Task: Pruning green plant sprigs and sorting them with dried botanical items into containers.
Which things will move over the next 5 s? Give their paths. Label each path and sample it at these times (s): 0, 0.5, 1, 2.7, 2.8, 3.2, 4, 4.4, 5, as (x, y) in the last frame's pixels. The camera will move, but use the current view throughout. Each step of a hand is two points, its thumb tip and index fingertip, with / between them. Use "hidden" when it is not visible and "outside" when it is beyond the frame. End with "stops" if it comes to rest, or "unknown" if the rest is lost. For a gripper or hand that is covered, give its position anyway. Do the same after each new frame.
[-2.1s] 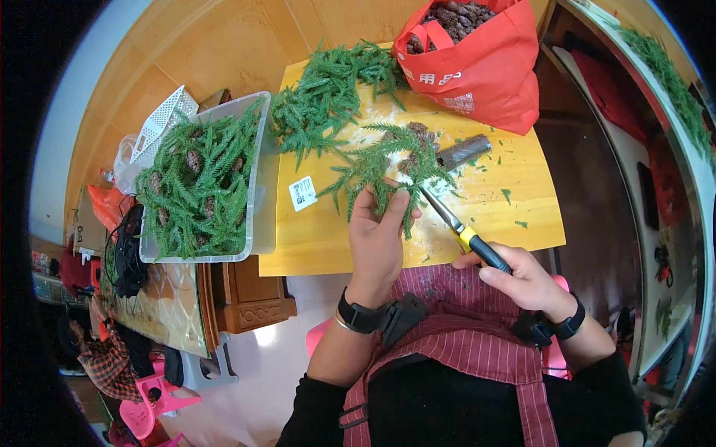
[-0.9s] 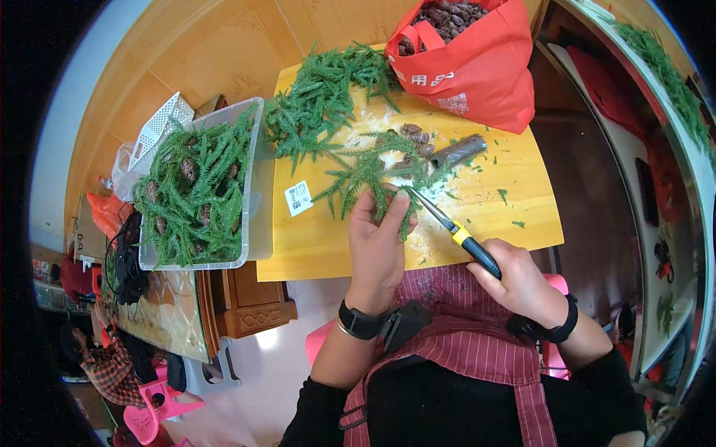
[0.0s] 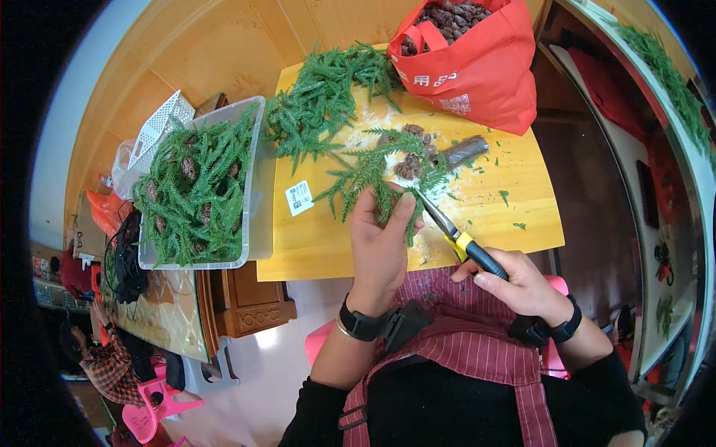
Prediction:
yellow and black needle-nose pliers: (461, 240) (459, 238) (479, 239) (509, 233) (507, 237) (496, 238) (480, 235) (474, 234) (463, 222)
small green pine sprig wreath: (401, 168) (398, 169) (402, 175) (431, 212) (428, 212) (427, 212) (434, 218) (434, 217) (429, 213)
left hand: (410, 198)/(398, 185) (407, 198)/(394, 184) (402, 200)/(396, 185) (429, 234)/(425, 215) (427, 233)/(422, 214) (419, 226)/(418, 213) (431, 234)/(425, 230) (423, 231)/(420, 226) (422, 225)/(418, 218)
right hand: (475, 280)/(464, 265) (474, 274)/(474, 266) (494, 277)/(480, 268) (511, 272)/(514, 260) (509, 277)/(516, 263) (498, 276)/(511, 260) (487, 282)/(494, 258) (479, 277)/(493, 253) (472, 266)/(482, 253)

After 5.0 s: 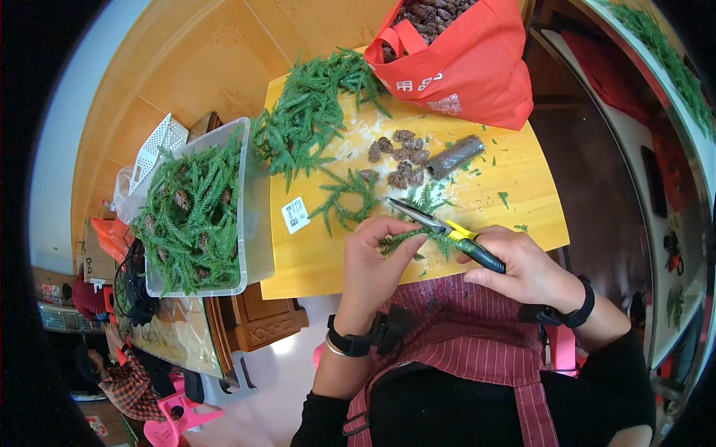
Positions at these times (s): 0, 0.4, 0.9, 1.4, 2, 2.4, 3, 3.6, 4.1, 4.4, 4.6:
yellow and black needle-nose pliers: (458, 234) (460, 229) (456, 225) (511, 190) stops
small green pine sprig wreath: (423, 226) (429, 222) (437, 212) (407, 220) (372, 247) (362, 261) (355, 253) (364, 254) stops
left hand: (417, 239)/(412, 231) (424, 233)/(419, 228) (425, 226)/(423, 222) (399, 235)/(394, 225) (362, 226)/(373, 214) (373, 230)/(382, 215) (373, 239)/(371, 224) (384, 245)/(384, 231) (369, 234)/(364, 226) stops
right hand: (469, 280)/(480, 264) (471, 275)/(480, 255) (469, 256)/(482, 247) (519, 220)/(531, 216) (515, 214)/(520, 206) (416, 272)/(390, 204) (396, 266)/(381, 217) (408, 262)/(392, 227) (432, 174)/(426, 163) (428, 168)/(426, 164) (420, 168)/(420, 165)

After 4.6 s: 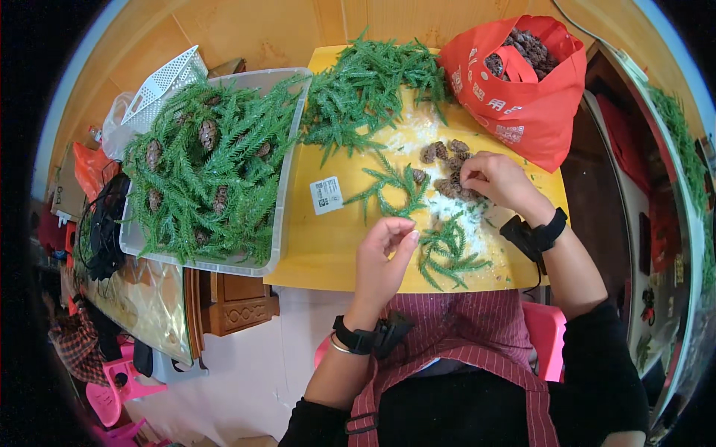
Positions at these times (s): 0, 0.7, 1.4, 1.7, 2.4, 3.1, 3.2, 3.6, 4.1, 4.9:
small brown pine cone: (418, 177) (422, 178) (420, 238) (423, 234) (423, 242) (427, 244) (431, 245) (423, 252) stops
thin metal wire: hidden hidden (448, 235) (507, 214) (436, 235) (434, 238) stops
left hand: (414, 236)/(410, 227) (413, 236)/(411, 225) (420, 247)/(417, 217) (422, 246)/(416, 215) (423, 256)/(413, 227) (431, 260)/(415, 229) (431, 262)/(417, 225) (403, 250)/(414, 234) (398, 247)/(410, 232) (399, 245)/(411, 235)
right hand: (471, 183)/(472, 180) (427, 181)/(432, 171) (450, 243)/(434, 227) (505, 215)/(478, 198) (450, 251)/(433, 240) (453, 250)/(438, 237) (454, 247)/(440, 233) (447, 258)/(438, 243) (443, 256)/(446, 251) (446, 250)/(450, 246)

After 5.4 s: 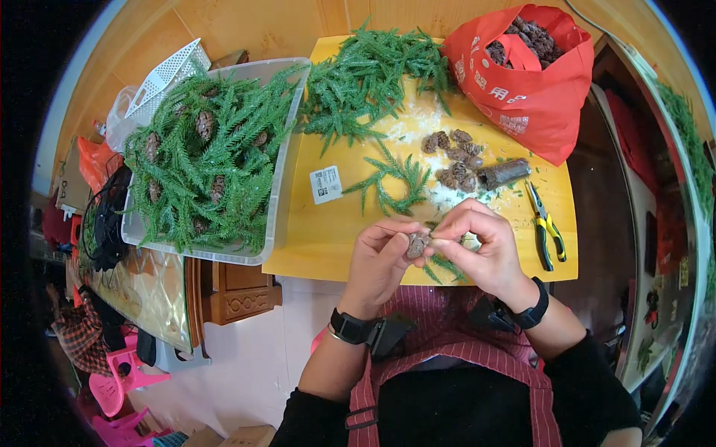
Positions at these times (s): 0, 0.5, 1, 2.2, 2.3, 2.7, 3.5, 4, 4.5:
small brown pine cone: (415, 246) (413, 247) (417, 248) (431, 273) (435, 274) (435, 260) (435, 253) stops
thin metal wire: (431, 238) (431, 239) (433, 240) (443, 273) (441, 270) (434, 249) (437, 242) hidden hidden
left hand: (399, 237)/(412, 226) (397, 238)/(405, 228) (402, 240)/(412, 229) (429, 267)/(439, 261) (429, 270)/(438, 260) (429, 258)/(430, 250) (428, 248)/(422, 242) (426, 252)/(420, 245) (432, 255)/(426, 248)
right hand: (439, 245)/(444, 243) (440, 244)/(443, 240) (441, 245)/(446, 243) (463, 303)/(427, 245) (456, 300)/(430, 247) (463, 285)/(436, 238) (453, 250)/(439, 237) (451, 250)/(438, 240) (453, 248)/(450, 244)

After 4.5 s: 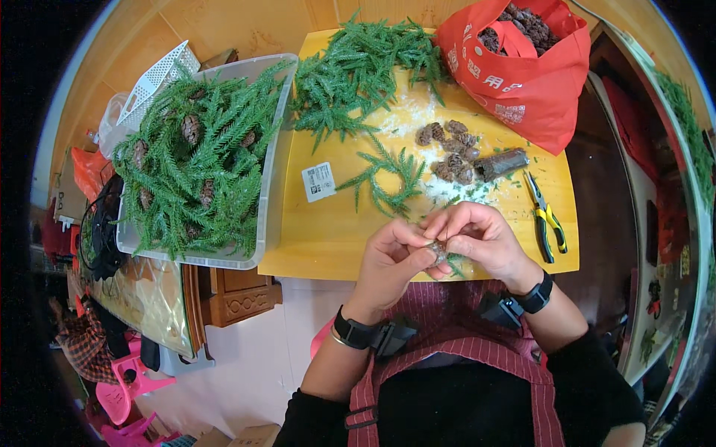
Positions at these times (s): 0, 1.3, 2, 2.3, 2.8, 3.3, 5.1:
yellow and black needle-nose pliers: (545, 213) (545, 213) (565, 233) (574, 268) (598, 280) (577, 286) (567, 291)
small brown pine cone: (437, 251) (424, 241) (459, 258) (491, 266) (503, 280) (511, 284) (521, 272)
thin metal wire: hidden (417, 222) (466, 249) (497, 257) (513, 270) (519, 268) (523, 246)
left hand: (429, 252)/(423, 245) (417, 242)/(411, 233) (456, 268)/(449, 243) (475, 262)/(480, 246) (491, 287)/(493, 257) (489, 281)/(498, 257) (509, 265)/(515, 253)
right hand: (450, 244)/(448, 240) (488, 241)/(489, 204) (569, 244)/(571, 233) (577, 293)/(582, 271) (587, 295)/(612, 294) (565, 305)/(586, 303) (559, 312)/(577, 309)

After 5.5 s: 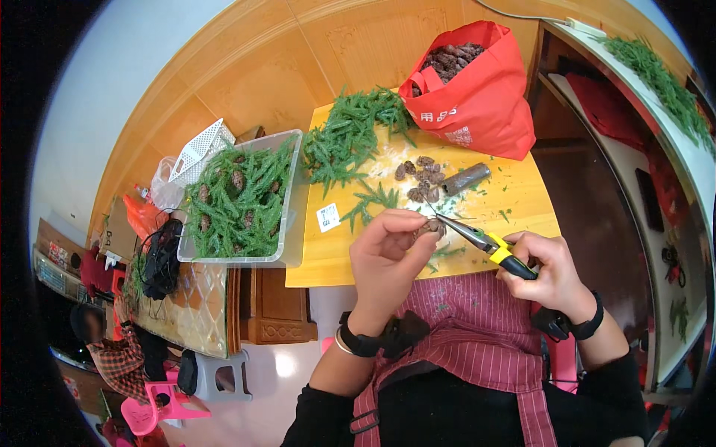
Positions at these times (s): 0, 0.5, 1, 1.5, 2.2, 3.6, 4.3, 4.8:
yellow and black needle-nose pliers: (498, 249) (495, 254) (516, 222) (495, 212) stops
small green pine sprig wreath: (437, 255) (437, 255) (437, 255) (437, 255) (422, 240) (433, 237) (432, 245) (434, 246)
small brown pine cone: (432, 229) (428, 227) (423, 222) (447, 241) (474, 218) (456, 246) (458, 254) (460, 253)
thin metal wire: (435, 215) (433, 213) (435, 213) (467, 230) (471, 206) hidden hidden hidden
left hand: (428, 235)/(420, 222) (429, 237)/(418, 227) (430, 235)/(409, 204) (455, 251)/(442, 229) (432, 255)/(412, 236) (440, 240)/(419, 200) (425, 239)/(432, 220) (427, 242)/(422, 224)
right hand: (505, 277)/(522, 270) (506, 286)/(521, 277) (523, 247)/(535, 238) (497, 244)/(495, 228) (481, 213)/(473, 203) (455, 259)/(455, 239) (454, 263)/(457, 243) (457, 265)/(459, 246)

